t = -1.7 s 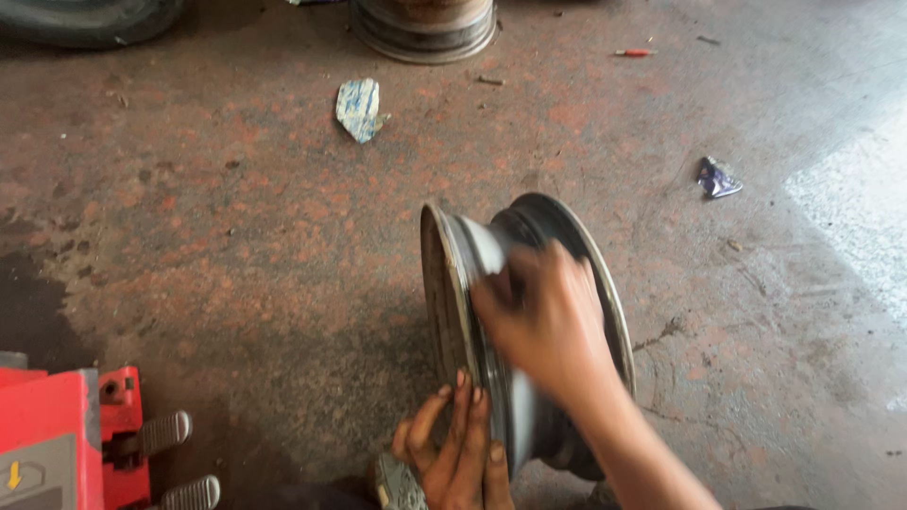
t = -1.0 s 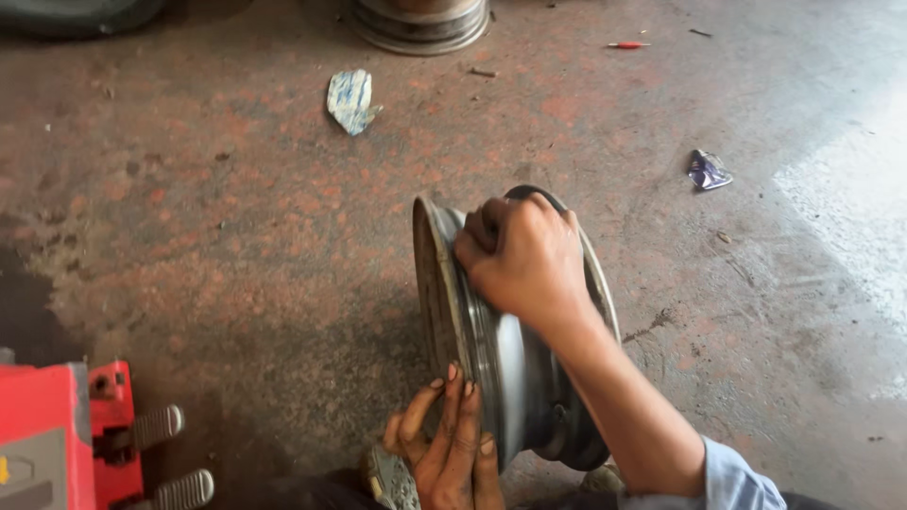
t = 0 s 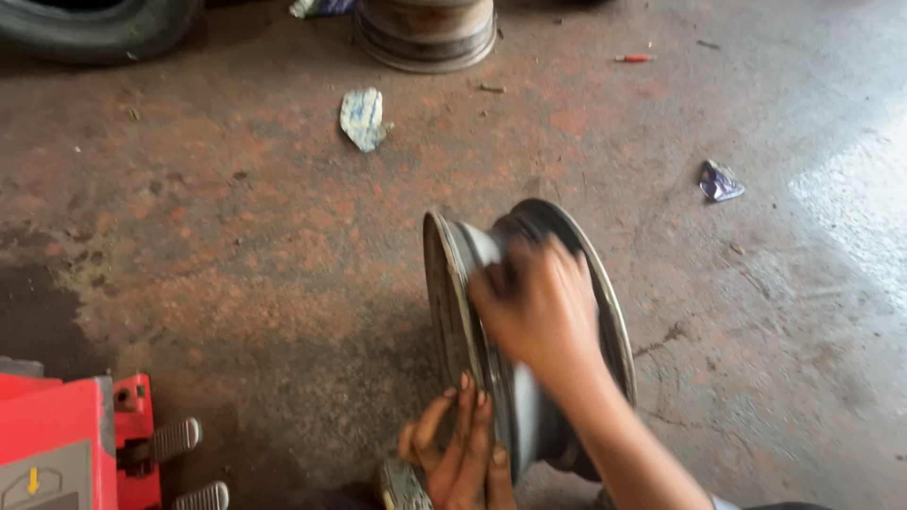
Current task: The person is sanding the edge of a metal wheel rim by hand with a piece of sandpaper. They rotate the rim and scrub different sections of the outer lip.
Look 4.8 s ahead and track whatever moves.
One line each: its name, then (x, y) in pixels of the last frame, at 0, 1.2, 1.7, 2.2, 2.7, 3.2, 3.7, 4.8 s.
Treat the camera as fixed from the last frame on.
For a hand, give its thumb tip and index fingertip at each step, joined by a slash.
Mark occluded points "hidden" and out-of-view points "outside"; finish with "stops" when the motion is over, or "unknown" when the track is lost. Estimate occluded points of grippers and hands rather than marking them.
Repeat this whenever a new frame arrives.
silver metal wheel rim: (529, 340) (526, 306) (522, 305) (521, 303) (518, 287) (538, 298) (533, 313) (529, 321)
small piece of sandpaper: (500, 280) (500, 268) (511, 328) (509, 305) (515, 329) (502, 304) (487, 342) (480, 290)
left hand: (492, 442)/(481, 394) (479, 377)/(466, 327) (469, 375)/(459, 324) (474, 368)/(468, 318) (465, 321)/(459, 273) (461, 336)/(449, 287) (484, 374)/(465, 335) (499, 415)/(469, 379)
right hand: (476, 271)/(505, 283) (487, 275)/(518, 298) (487, 302)/(512, 319) (483, 281)/(512, 303) (485, 310)/(516, 334) (502, 335)/(495, 294) (495, 350)/(474, 302) (478, 312)/(457, 288)

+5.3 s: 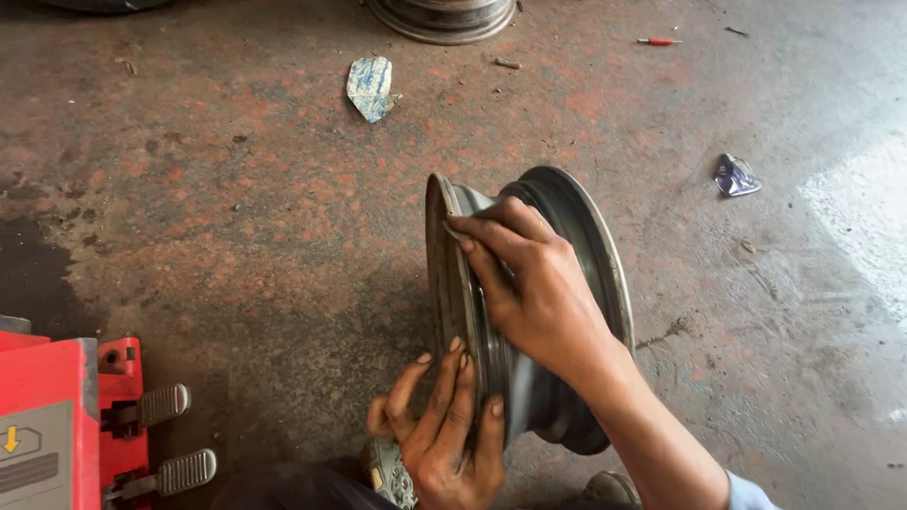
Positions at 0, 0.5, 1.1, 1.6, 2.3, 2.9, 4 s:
silver metal wheel rim: (529, 312) (521, 297) (521, 280) (507, 281) (511, 282) (505, 279) (509, 314)
small piece of sandpaper: (459, 232) (471, 337) (461, 308) hidden hidden (454, 320) hidden
left hand: (493, 400)/(466, 362) (451, 362)/(456, 309) (497, 359)/(460, 324) (483, 359)/(461, 325) (494, 367)/(469, 338) (488, 368)/(456, 332) (489, 373)/(444, 328)
right hand: (479, 267)/(465, 241) (481, 340)/(464, 305) (472, 316)/(451, 273) (450, 322)/(433, 271) (454, 288)/(440, 251) (471, 315)/(456, 279) (445, 364)/(427, 315)

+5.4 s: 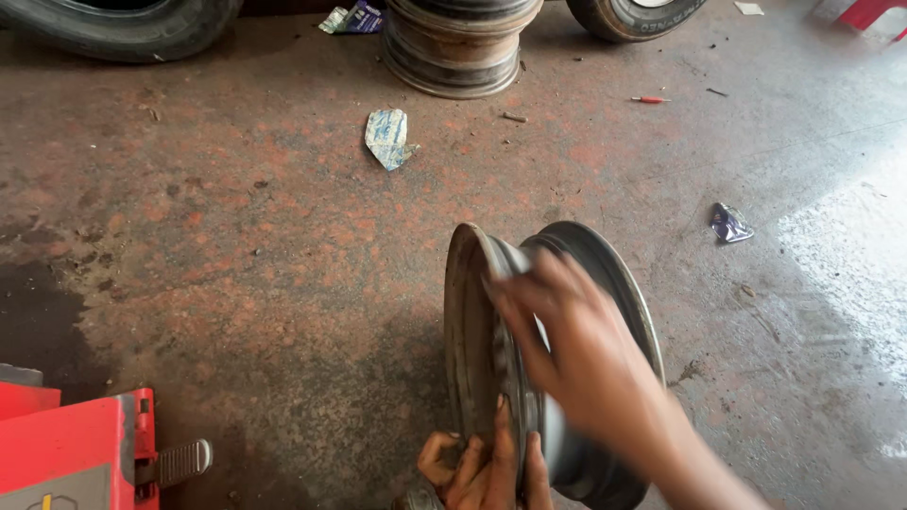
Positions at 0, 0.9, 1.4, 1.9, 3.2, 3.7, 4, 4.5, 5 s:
silver metal wheel rim: (553, 363) (557, 350) (554, 347) (552, 347) (549, 359) (537, 330) (538, 333) (539, 338) (541, 331)
small piece of sandpaper: hidden (514, 348) hidden hidden hidden (491, 380) (488, 348) (483, 298) (477, 250)
left hand: (527, 438)/(502, 398) (523, 439)/(485, 376) (513, 412)/(483, 375) (516, 428)/(482, 387) (514, 440)/(487, 401) (517, 413)/(481, 371) (525, 424)/(487, 379) (522, 421)/(494, 383) (520, 416)/(499, 381)
right hand: (508, 309)/(500, 286) (519, 356)/(503, 323) (505, 315)/(494, 286) (508, 323)/(498, 291) (507, 321)/(494, 292) (506, 384)/(487, 342) (501, 370)/(481, 319) (485, 309)/(472, 272) (490, 294)/(486, 261)

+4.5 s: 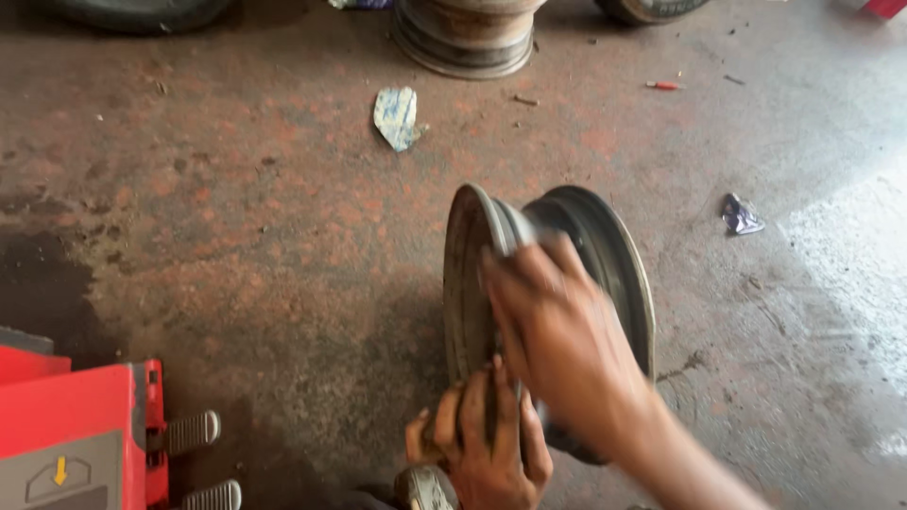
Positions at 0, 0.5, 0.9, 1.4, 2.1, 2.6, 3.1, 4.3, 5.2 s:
silver metal wheel rim: (547, 320) (549, 313) (547, 317) (548, 319) (551, 309) (555, 314) (547, 307) (546, 296) (545, 285)
small piece of sandpaper: (494, 277) (490, 229) (492, 305) (489, 238) (499, 292) (496, 317) (493, 342) hidden hidden
left hand: (527, 401)/(500, 363) (525, 397)/(504, 362) (535, 409)/(514, 368) (529, 400)/(504, 365) (531, 400)/(504, 359) (527, 400)/(503, 371) (526, 370)/(501, 342) (545, 373)/(506, 342) (520, 358)/(506, 338)
right hand: (497, 288)/(484, 251) (501, 273)/(498, 240) (497, 316)/(488, 266) (494, 265)/(489, 228) (511, 306)/(503, 274) (513, 296)/(505, 259) (501, 352)/(493, 294) (498, 331)/(491, 288) (501, 292)/(498, 249)

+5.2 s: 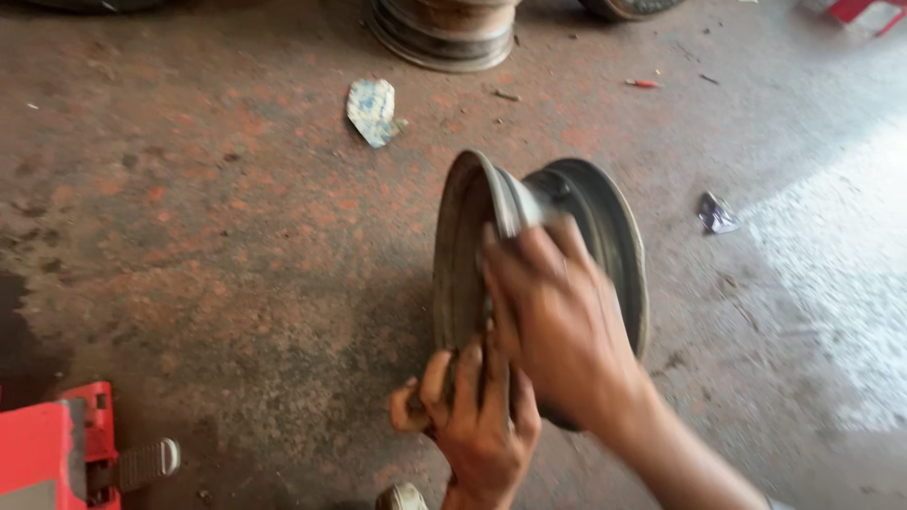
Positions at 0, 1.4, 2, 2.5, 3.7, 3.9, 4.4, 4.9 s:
silver metal wheel rim: (539, 286) (538, 282) (544, 287) (531, 289) (544, 288) (546, 287) (554, 292) (557, 298)
small piece of sandpaper: hidden (502, 199) (486, 255) (478, 248) (495, 239) (500, 262) (509, 332) (513, 279)
left hand: (515, 364)/(499, 343) (508, 374)/(483, 337) (525, 360)/(495, 326) (527, 349)/(501, 322) (522, 354)/(495, 325) (520, 365)/(492, 333) (533, 379)/(498, 341) (523, 381)/(489, 358)
right hand: (496, 296)/(492, 250) (519, 216)/(507, 197) (506, 316)/(494, 269) (488, 289)/(480, 244) (519, 299)/(512, 263) (513, 282)/(506, 252) (519, 323)/(517, 286) (517, 301)/(514, 263)

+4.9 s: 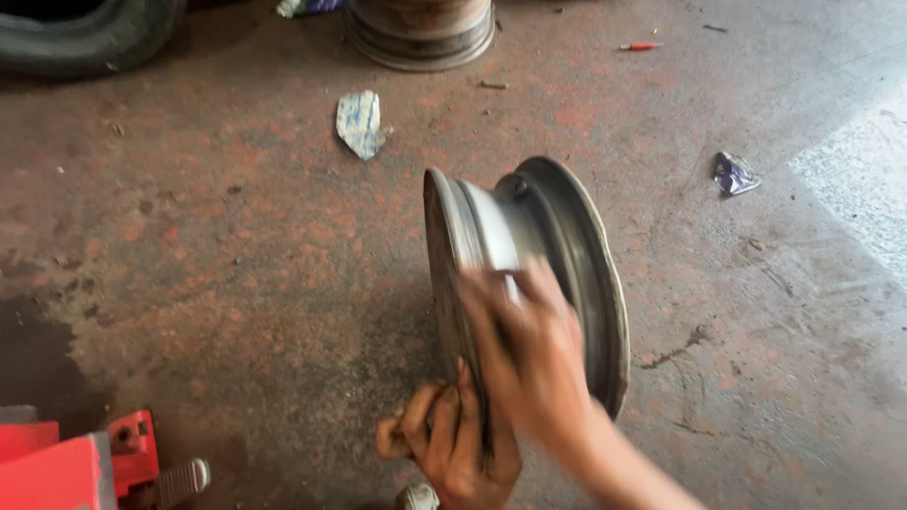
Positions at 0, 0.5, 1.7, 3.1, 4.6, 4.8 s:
silver metal wheel rim: (526, 297) (538, 301) (545, 309) (527, 278) (518, 302) (516, 302)
small piece of sandpaper: (464, 287) (465, 237) (478, 201) (472, 342) (431, 249) (436, 270)
left hand: (496, 383)/(462, 362) (506, 404)/(471, 379) (514, 442)/(503, 431) (511, 401)/(466, 360) (497, 402)/(468, 366) (494, 408)/(462, 360)
right hand: (471, 307)/(464, 271) (483, 271)/(477, 236) (498, 254)/(493, 229) (479, 379)/(469, 328) (450, 276)/(442, 247) (452, 305)/(442, 268)

